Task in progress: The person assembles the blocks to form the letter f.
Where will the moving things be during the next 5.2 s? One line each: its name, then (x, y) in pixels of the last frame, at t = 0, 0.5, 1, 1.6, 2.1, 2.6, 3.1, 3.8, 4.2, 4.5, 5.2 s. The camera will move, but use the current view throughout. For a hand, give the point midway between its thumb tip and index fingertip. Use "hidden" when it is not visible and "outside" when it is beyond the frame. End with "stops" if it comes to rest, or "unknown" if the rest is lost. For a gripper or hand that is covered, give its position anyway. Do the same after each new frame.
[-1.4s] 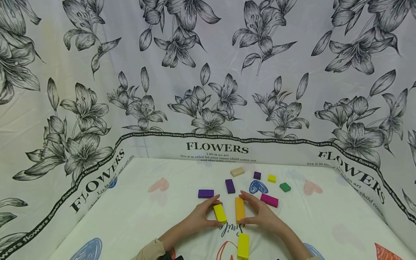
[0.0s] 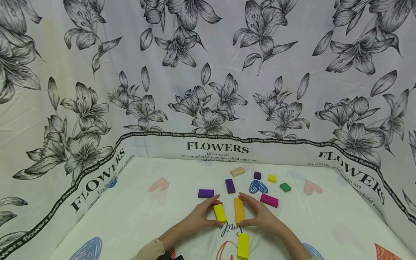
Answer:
yellow block: (243, 246) (243, 246) (243, 246) (243, 246) (243, 246) (243, 246) (243, 246) (243, 246) (243, 245) (243, 244) (241, 237)
right hand: (233, 209) (233, 209) (235, 208) (236, 213) (237, 224) (238, 234) (237, 239) (237, 243) unknown

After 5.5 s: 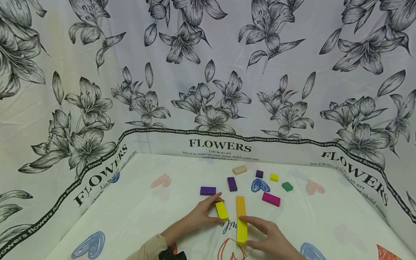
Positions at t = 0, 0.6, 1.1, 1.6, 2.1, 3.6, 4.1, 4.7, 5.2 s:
right hand: (236, 230) (236, 229) (236, 229) (236, 229) (236, 228) (242, 212) (243, 198) (237, 187) (232, 183)

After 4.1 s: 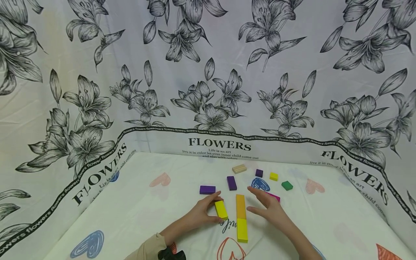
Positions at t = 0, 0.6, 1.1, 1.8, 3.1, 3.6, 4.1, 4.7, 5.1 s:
yellow block: (221, 210) (221, 210) (221, 210) (221, 210) (228, 198) (237, 190) (241, 185) stops
right hand: (243, 198) (236, 186) (231, 183) (221, 195) (224, 196) (233, 188) (238, 183) stops

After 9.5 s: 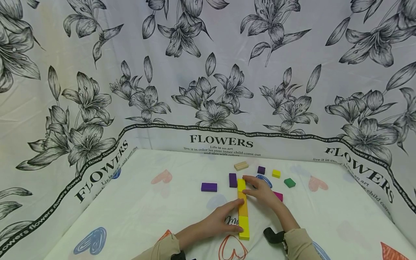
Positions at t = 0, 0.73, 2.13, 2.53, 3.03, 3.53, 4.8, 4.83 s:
magenta block: (279, 196) (279, 196) (279, 196) (279, 196) (279, 196) (273, 197) (266, 191) (266, 191)
right hand: (238, 184) (238, 185) (262, 189) (271, 194) (277, 197) (277, 196) (270, 188) (269, 188)

